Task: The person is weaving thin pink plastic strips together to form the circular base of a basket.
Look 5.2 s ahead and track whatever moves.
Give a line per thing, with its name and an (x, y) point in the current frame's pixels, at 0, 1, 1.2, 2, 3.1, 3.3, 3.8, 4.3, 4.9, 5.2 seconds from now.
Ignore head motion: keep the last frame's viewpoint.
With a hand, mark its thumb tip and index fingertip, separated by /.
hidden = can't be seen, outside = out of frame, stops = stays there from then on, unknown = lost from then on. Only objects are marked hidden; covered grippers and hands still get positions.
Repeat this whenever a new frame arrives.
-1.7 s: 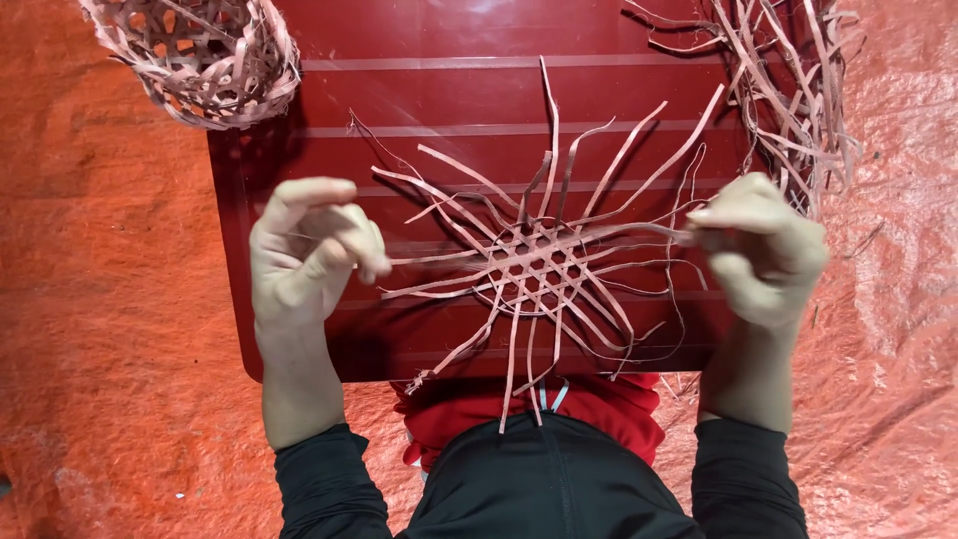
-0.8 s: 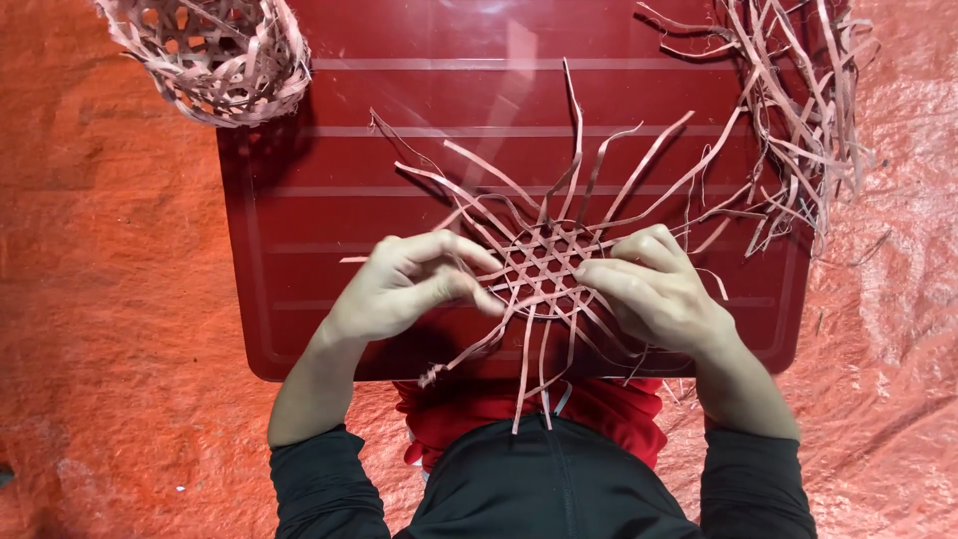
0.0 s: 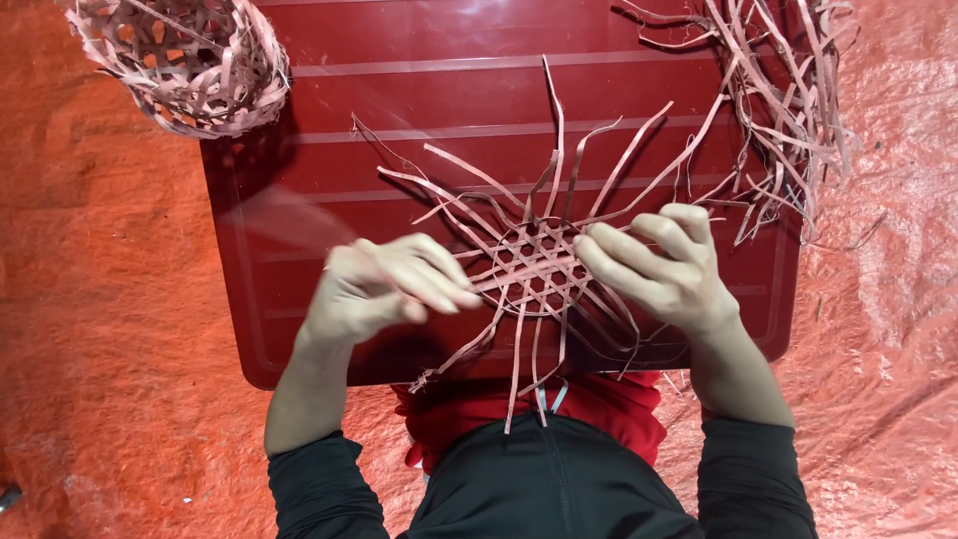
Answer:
pink woven basket base: (536, 268) (536, 268) (536, 268) (536, 268) (520, 268) (517, 271) (517, 275) (517, 271) (522, 268) (516, 258)
pink plastic strip: (501, 275) (520, 206) (544, 239) (517, 206) (510, 373) (482, 394) hidden hidden hidden hidden
long pink plastic strip: hidden hidden hidden (782, 58) (656, 193) (735, 173) (722, 133) (666, 93) (805, 99) (695, 117)
left hand: (420, 310)/(450, 314) (272, 250)/(389, 296) (285, 225)/(375, 291) (240, 217)/(335, 289) (329, 364)/(395, 413) (251, 344)/(387, 398) (449, 266)/(479, 253) (434, 293)/(477, 284) (444, 299)/(480, 284) (465, 282)/(479, 277)
right hand: (591, 242)/(586, 247) (678, 186)/(652, 186) (794, 97)/(804, 83) (799, 89)/(803, 95) (526, 308)/(520, 295) (539, 299)/(554, 283) (881, 141)/(880, 192) (784, 172)/(792, 146) (827, 174)/(817, 150) (798, 166)/(781, 154)

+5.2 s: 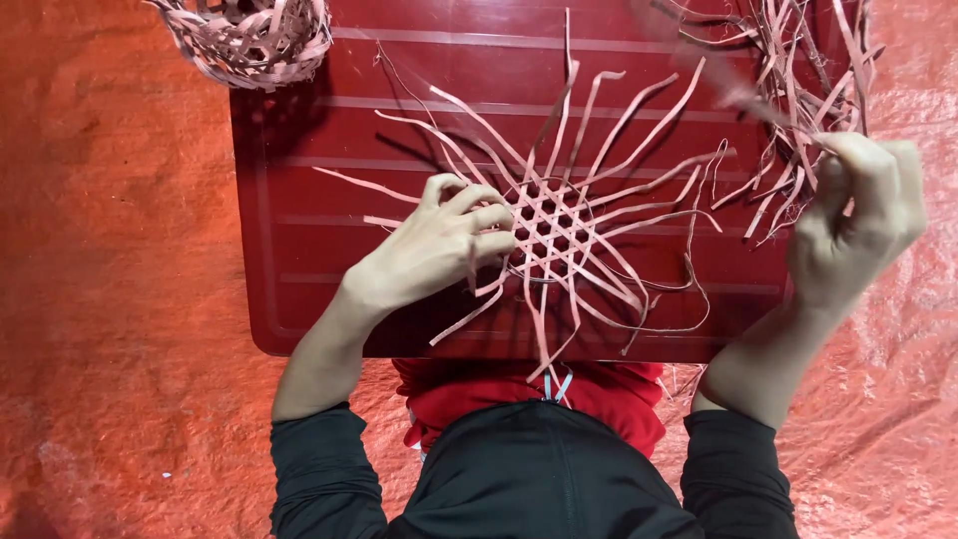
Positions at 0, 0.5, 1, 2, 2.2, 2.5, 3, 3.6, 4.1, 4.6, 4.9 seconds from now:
pink woven basket base: (546, 231) (526, 231) (446, 149) (519, 160) (540, 157) (552, 175) (562, 185) (570, 198) (576, 198) (561, 167) (563, 188)
long pink plastic strip: (741, 97) (788, 65) (932, 370) (721, 209) (731, 247) (749, 214) (746, 210) (758, 194) (749, 178) (731, 169) (717, 183)
left hand: (492, 251)/(508, 247) (472, 255)/(491, 243) (377, 179)/(382, 182) (476, 201)/(475, 188) (483, 206)/(496, 183) (500, 215)/(515, 190) (544, 221)/(537, 202) (548, 251)/(529, 233) (558, 212)/(552, 200) (540, 197)/(550, 188) (537, 212)/(549, 205)
right hand: (843, 150)/(825, 139) (830, 142)/(819, 123) (945, 292)/(903, 277) (536, 299)/(518, 295) (594, 282)/(554, 270) (592, 255)/(611, 233) (596, 220)/(600, 204) (657, 220)/(658, 218) (618, 209)/(623, 203) (611, 195)/(626, 167) (620, 229)/(608, 221)

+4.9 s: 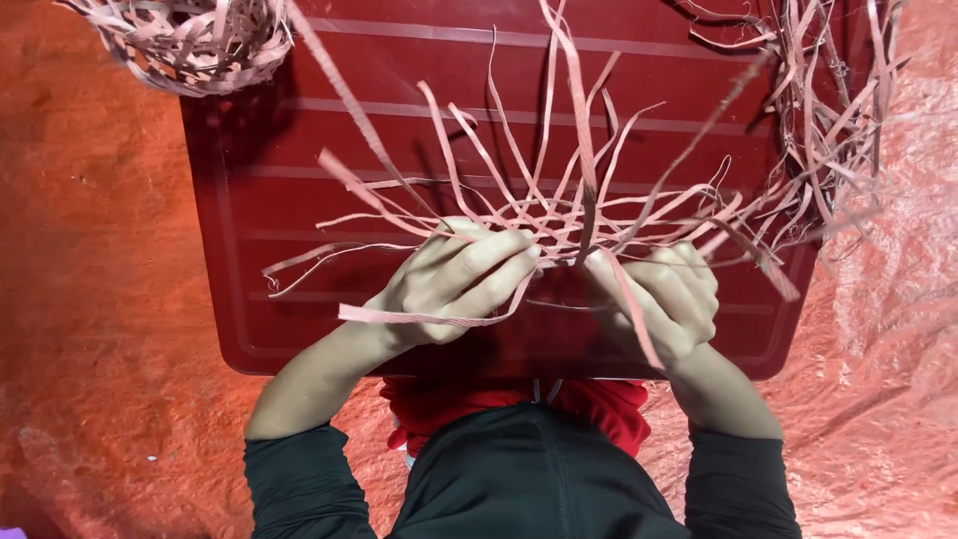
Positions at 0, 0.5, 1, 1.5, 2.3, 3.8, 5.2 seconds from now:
long pink plastic strip: (718, 240) (715, 230) (712, 229) (691, 238) (711, 214) (694, 222) (702, 219)
left hand: (520, 273)/(533, 261) (515, 262)/(536, 244) (532, 259)/(538, 244) (539, 273)/(543, 257) (536, 296)/(548, 304) (534, 262)/(554, 259) (521, 251)/(527, 222)
right hand: (610, 282)/(598, 266) (590, 256)/(575, 245) (577, 258)/(582, 238) (562, 268)/(543, 249) (577, 264)/(576, 256) (558, 269)/(548, 260) (598, 244)/(600, 235)

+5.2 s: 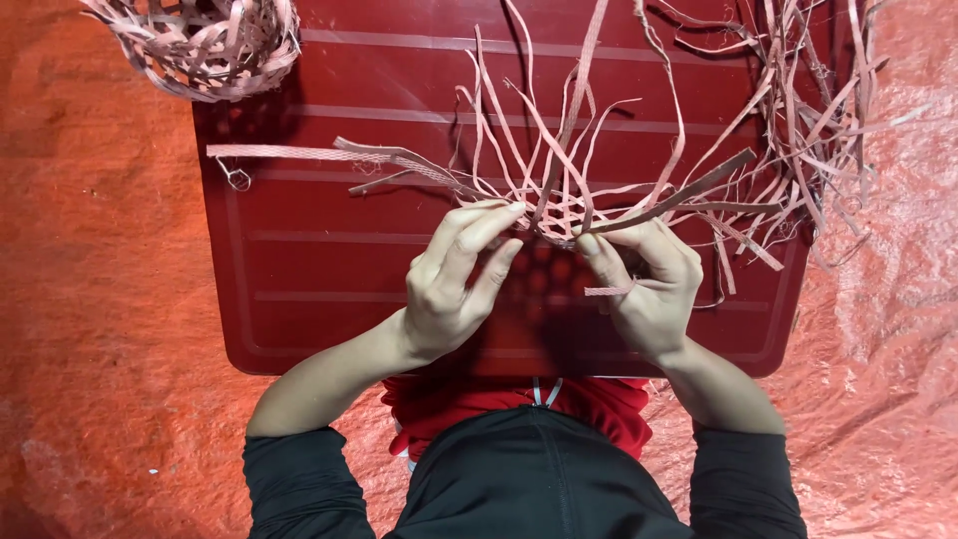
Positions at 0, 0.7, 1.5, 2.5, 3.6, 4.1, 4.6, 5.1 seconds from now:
pink woven basket base: (554, 219) (541, 224) (519, 216) (530, 211) (536, 218) (539, 219) (545, 233) (540, 235)
long pink plastic strip: (689, 210) (685, 221) (694, 264) (709, 265) (701, 272) (705, 249) (700, 247) (679, 260)
left hand: (515, 239)/(520, 209) (542, 260)/(536, 228) (510, 240)/(506, 231) (524, 254)/(519, 245) (538, 260)/(529, 257) (540, 262)/(538, 249) (560, 277)/(548, 241) (551, 281)/(539, 273)
right hand: (591, 237)/(593, 228) (559, 252)/(555, 238) (567, 322)/(584, 276) (608, 279)/(625, 253) (623, 251)/(638, 189) (607, 264)/(584, 254) (585, 276)/(575, 253) (583, 278)/(576, 245)

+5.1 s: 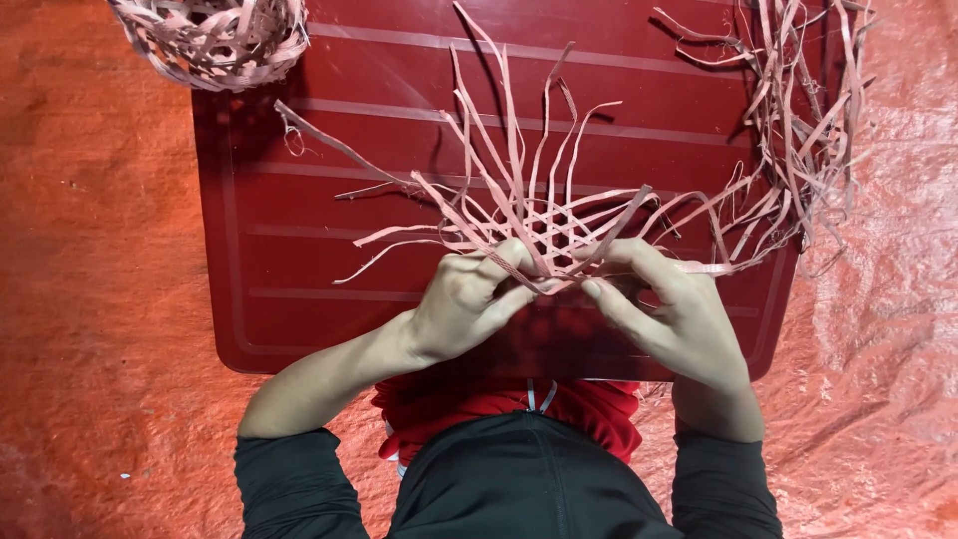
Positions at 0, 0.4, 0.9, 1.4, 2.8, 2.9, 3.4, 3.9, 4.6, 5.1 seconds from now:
pink woven basket base: (545, 240) (544, 234) (541, 232) (537, 223) (550, 218) (548, 217) (547, 220) (549, 214) (559, 219) (548, 213)
long pink plastic strip: (681, 266) (671, 267) (668, 269) (664, 282) (701, 249) (701, 248) (700, 249) (713, 247) (740, 242) (721, 242)
left hand: (555, 285)/(542, 277) (552, 279)/(533, 280) (550, 285)/(536, 284) (539, 292)/(536, 285) (528, 271)/(563, 245) (536, 270)/(570, 248) (541, 280)/(539, 270) (548, 268)/(558, 239) (576, 285)/(604, 289) (557, 267)/(577, 251)
right hand: (586, 283)/(580, 250) (574, 295)/(580, 250) (560, 306)/(564, 243) (543, 286)/(544, 252) (573, 260)/(594, 252) (565, 267)/(586, 252) (580, 255)/(584, 250) (596, 244)/(599, 235) (621, 230)/(618, 231) (601, 245)/(603, 235)

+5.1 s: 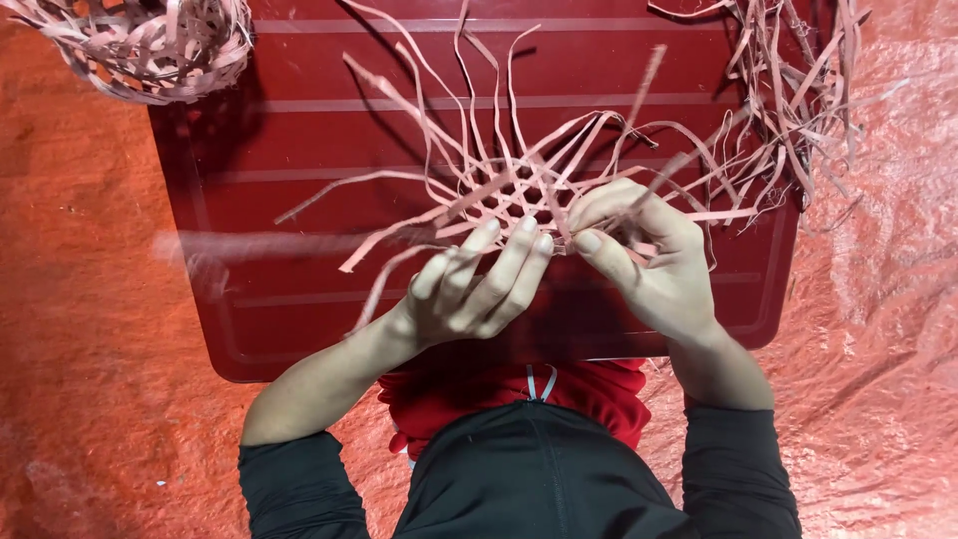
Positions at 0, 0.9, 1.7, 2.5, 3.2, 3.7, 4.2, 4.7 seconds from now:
left hand: (528, 257)/(547, 238) (524, 264)/(540, 245) (527, 262)/(551, 242) (517, 263)/(536, 245) (535, 268)/(519, 221) (505, 251)/(520, 248) (502, 260)/(540, 245) (493, 235)/(489, 217)
right hand: (575, 229)/(576, 218) (567, 242)/(580, 224) (565, 240)/(567, 234) (555, 232)/(554, 232) (535, 240)/(537, 232) (537, 245)/(531, 251) (546, 245)/(549, 232) (564, 238)/(556, 220)

